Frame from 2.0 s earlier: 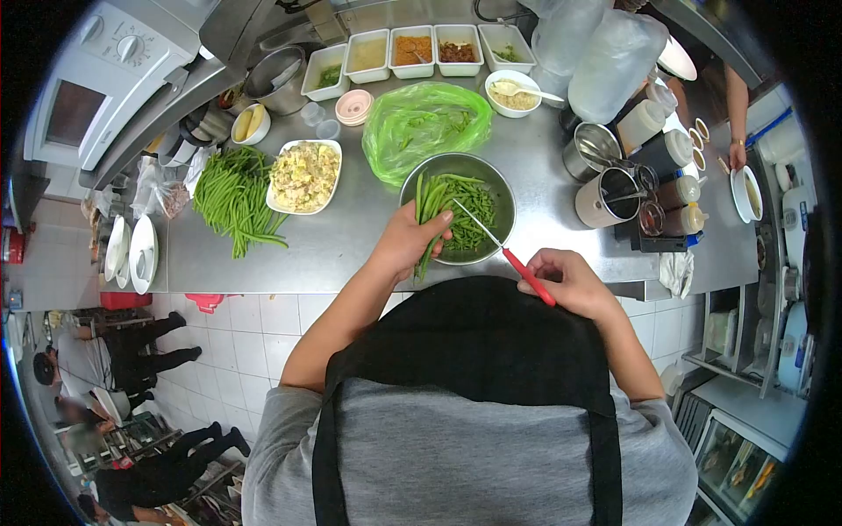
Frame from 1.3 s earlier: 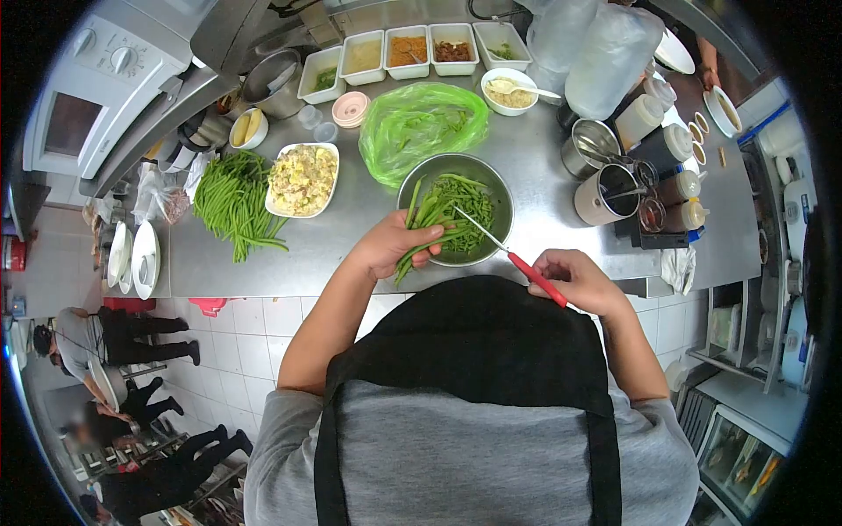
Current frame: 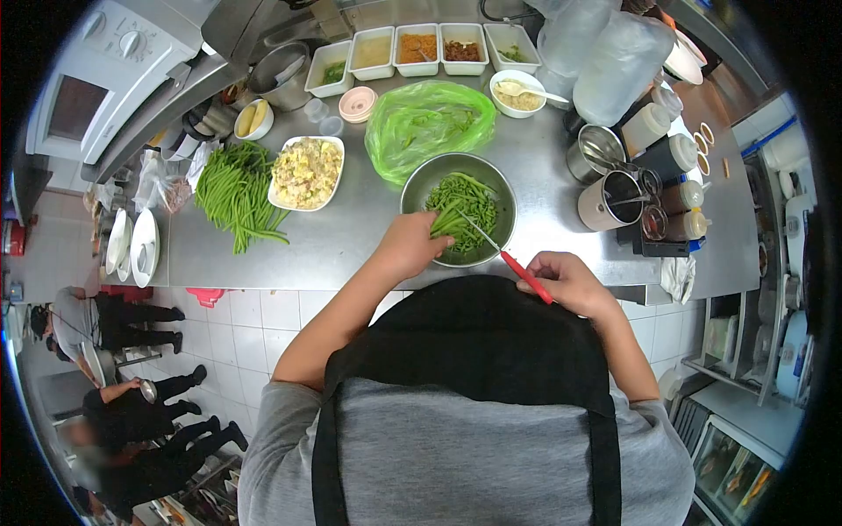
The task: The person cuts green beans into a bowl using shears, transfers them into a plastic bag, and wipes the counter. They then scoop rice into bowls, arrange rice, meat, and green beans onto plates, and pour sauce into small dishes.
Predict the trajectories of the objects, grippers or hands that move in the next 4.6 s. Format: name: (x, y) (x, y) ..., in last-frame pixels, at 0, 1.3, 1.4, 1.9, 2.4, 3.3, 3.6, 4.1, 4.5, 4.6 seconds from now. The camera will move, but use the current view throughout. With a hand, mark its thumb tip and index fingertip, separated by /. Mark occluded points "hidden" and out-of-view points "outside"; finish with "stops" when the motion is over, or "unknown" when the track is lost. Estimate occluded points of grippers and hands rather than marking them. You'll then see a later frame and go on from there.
red-handled kitchen shears: (510, 260) (521, 196) (541, 226) stops
handful of green beans: (445, 220) (433, 232) (437, 227) (381, 213) (433, 183) (475, 215) (468, 189) (388, 166) (412, 180) (433, 183)
left hand: (448, 240)/(440, 236) (449, 251)/(460, 234) (451, 257)/(462, 236) (398, 223)/(401, 206) (462, 182)/(447, 164) (485, 215)/(475, 193) (484, 192)/(470, 175) (374, 134)/(380, 138) (430, 160)/(417, 160) (462, 181)/(445, 175)
right hand: (522, 290)/(528, 284) (532, 223)/(532, 201) (478, 228)/(472, 207) (461, 179)/(457, 168) (462, 162)/(433, 159) (466, 190)/(445, 181) (473, 178)/(456, 170) (482, 172)/(434, 176) (472, 158)/(438, 164) (474, 160)/(441, 167)

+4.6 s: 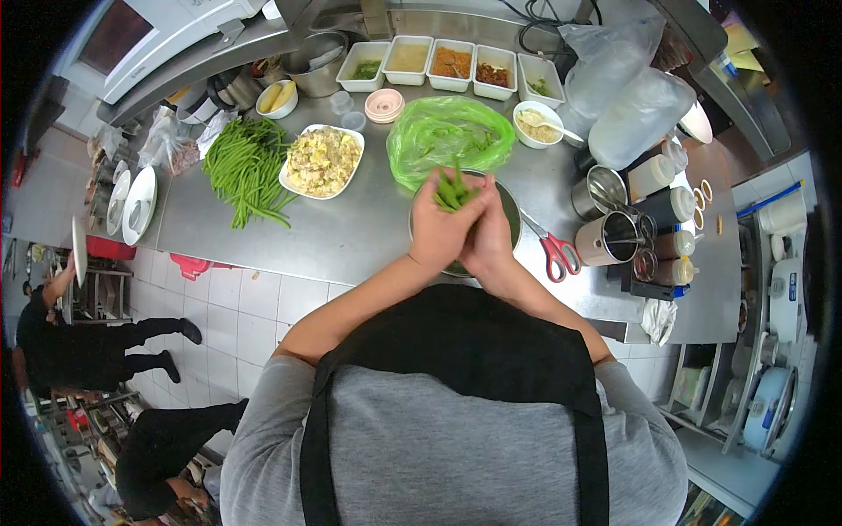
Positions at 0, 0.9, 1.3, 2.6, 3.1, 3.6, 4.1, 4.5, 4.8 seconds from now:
red-handled kitchen shears: (551, 245) (551, 245) (551, 245) (510, 277) (504, 271) (522, 275) (529, 270) (548, 262) (536, 241)
handful of green beans: (453, 192) (469, 243) (456, 249) (444, 231) (443, 231) (442, 233) (436, 238) (236, 154) hidden
left hand: (482, 195)/(467, 186) (471, 288)/(484, 208) (475, 261)/(484, 234) (463, 220)/(465, 234) (461, 231)/(464, 245) (457, 233)/(451, 246) (455, 244)/(450, 249) (242, 168)/(229, 143) (216, 150)/(217, 131)
right hand: (494, 178)/(462, 179) (503, 177)/(493, 169) (484, 194)/(471, 186) (511, 307)/(517, 299) (506, 297)/(511, 298) (526, 300)/(526, 303) (533, 293)/(539, 293) (563, 287)/(568, 276) (557, 272)/(563, 263)

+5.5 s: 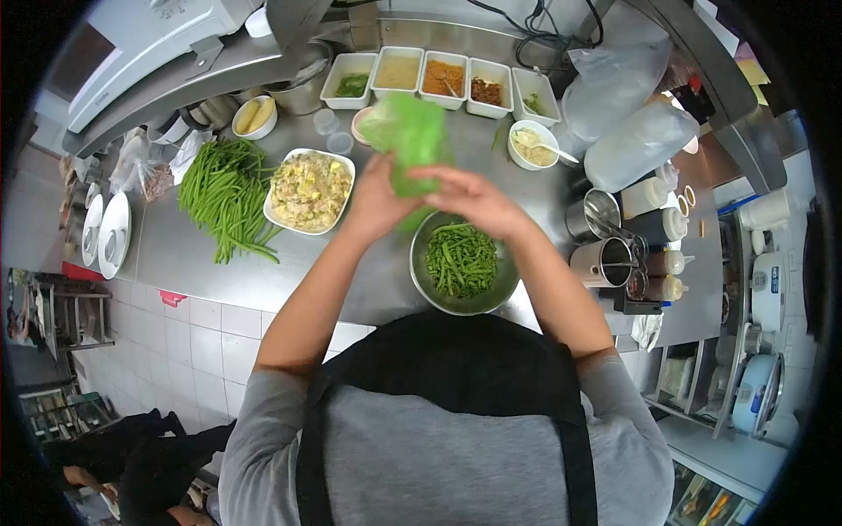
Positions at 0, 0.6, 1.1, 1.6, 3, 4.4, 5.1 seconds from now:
steel mixing bowl: (463, 260) (463, 260) (463, 260) (492, 257) (492, 157) (420, 188) (420, 188)
green plastic bag: (410, 142) (363, 250) (357, 277) (417, 209) (450, 251) (451, 289) (451, 289)
white bowl of minced garlic with spoon: (534, 145) (534, 145) (534, 145) (534, 145) (534, 145) (521, 167) (442, 165)
left hand: (415, 188)/(404, 158) (376, 302)/(357, 259) (336, 318)/(314, 262) (387, 250)/(372, 168) (411, 297)/(414, 281) (528, 206)/(546, 137) (453, 198)/(480, 128)
right hand: (434, 189)/(420, 172) (485, 167)/(481, 168) (410, 264)/(396, 256) (524, 272)/(521, 258) (510, 187)/(500, 186) (534, 172)/(533, 165) (677, 323)/(683, 317)

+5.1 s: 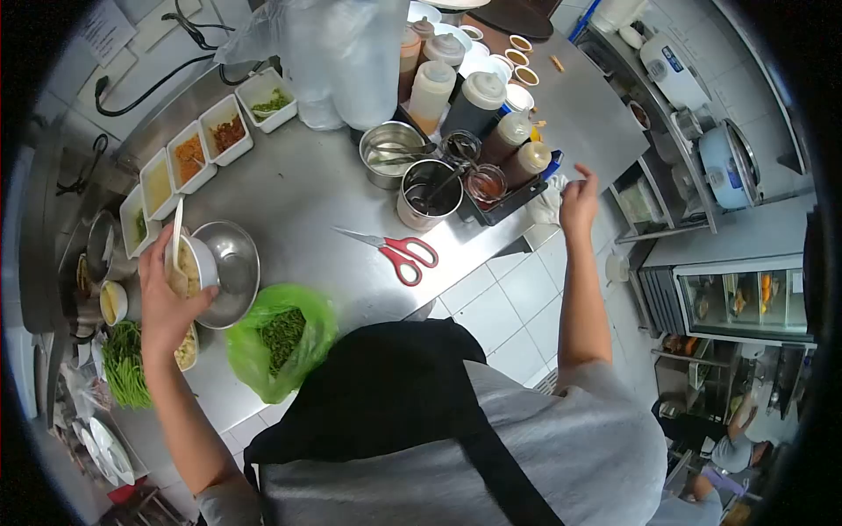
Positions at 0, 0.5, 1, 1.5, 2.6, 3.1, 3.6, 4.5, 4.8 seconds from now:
red-handled kitchen shears: (395, 250) (395, 250) (395, 250) (395, 250) (358, 236) (299, 237) (273, 287) stops
green plastic bag: (280, 341) (280, 341) (280, 341) (280, 341) (280, 341) (280, 341) (269, 348) (259, 435) (283, 507)
white bowl of minced garlic with spoon: (188, 268) (171, 327) (153, 328) (183, 205) (288, 170) stops
white wiping cloth: (550, 201) (576, 161) (284, 152) (302, 140) (426, 266) (350, 229) (355, 261) (327, 303) (408, 282)
left hand: (204, 294)/(172, 227) (200, 342)/(152, 281) (180, 345)/(130, 291) (206, 234)/(175, 167) (380, 281)/(396, 272) (313, 277)/(325, 265) (282, 380)/(274, 352) (264, 482)/(205, 443) outside/(233, 512)
right hand: (572, 181)/(577, 168) (595, 163)/(599, 132) (285, 156)/(280, 133) (318, 158)/(312, 134) (442, 276)/(433, 253) (366, 241)/(360, 218) (376, 260)/(363, 236) (346, 304)/(332, 281) (412, 274)/(400, 247)

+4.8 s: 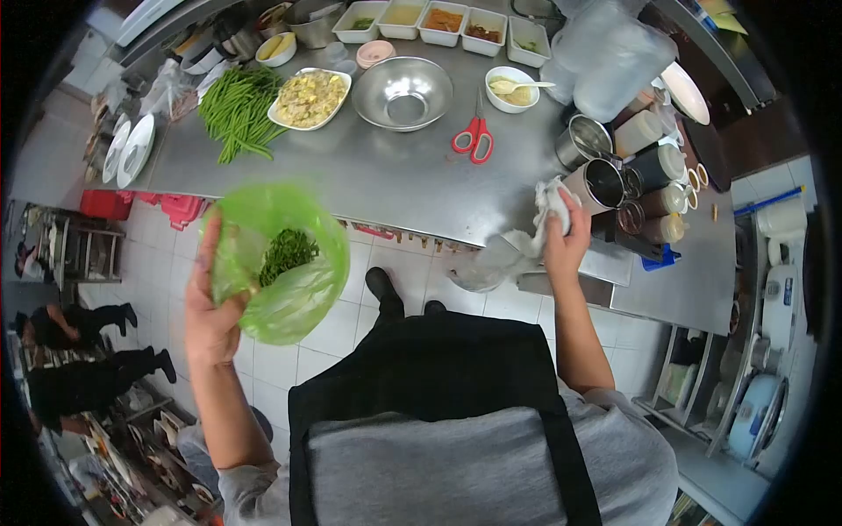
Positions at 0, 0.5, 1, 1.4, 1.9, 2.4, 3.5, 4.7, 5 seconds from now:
green plastic bag: (275, 260) (354, 280) (402, 265) (400, 260) (375, 269) (353, 256) (314, 242) (285, 262) (316, 258)
white wiping cloth: (547, 213) (481, 149) (456, 158) (496, 210) (354, 239) (489, 172) (356, 123) (409, 172) (586, 302)
left hand: (248, 302)/(221, 219) (343, 315)/(318, 269) (389, 291)/(367, 244) (389, 283)/(362, 238) (367, 277)/(338, 237) (339, 279)/(307, 243) (296, 262)/(269, 229) (253, 296)/(244, 233) (257, 301)/(263, 196)
right hand: (549, 215)/(559, 189) (474, 160)/(472, 130) (474, 164)/(450, 145) (474, 235)/(495, 204) (377, 245)/(353, 223) (467, 194)/(487, 161) (337, 146)/(349, 116) (407, 204)/(395, 176) (586, 305)/(590, 286)

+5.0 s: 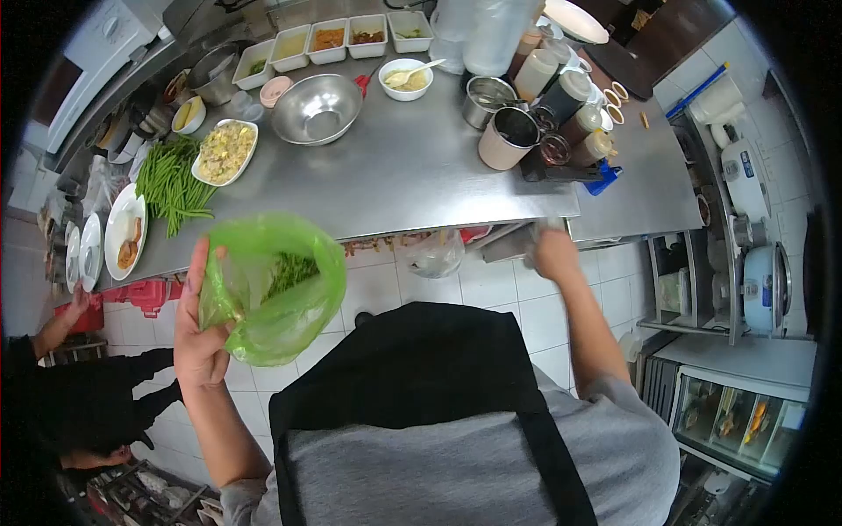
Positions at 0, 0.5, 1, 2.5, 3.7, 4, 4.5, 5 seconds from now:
green plastic bag: (272, 287) (407, 123) (404, 135) stops
white wiping cloth: (541, 243) (569, 290) (124, 239) (124, 239) (124, 239) (124, 239) (124, 239) hidden
small steel bowl of cooked green beans: hidden hidden hidden (80, 144) (80, 144) (80, 144) (76, 150) (75, 242)
left hand: (227, 335)/(207, 244) (414, 137)/(369, 69) (325, 270)/(297, 255) (111, 279)/(98, 273) (118, 268)/(115, 259) (85, 222)/(82, 214) (78, 157)/(80, 160) (83, 249)/(84, 253)
right hand: (543, 246)/(540, 228) (571, 283)/(560, 268) (621, 157)/(627, 148) (128, 242)/(119, 231) (127, 248)/(125, 239) (111, 238)/(110, 231) (100, 224)/(99, 220) (92, 259)/(86, 258)

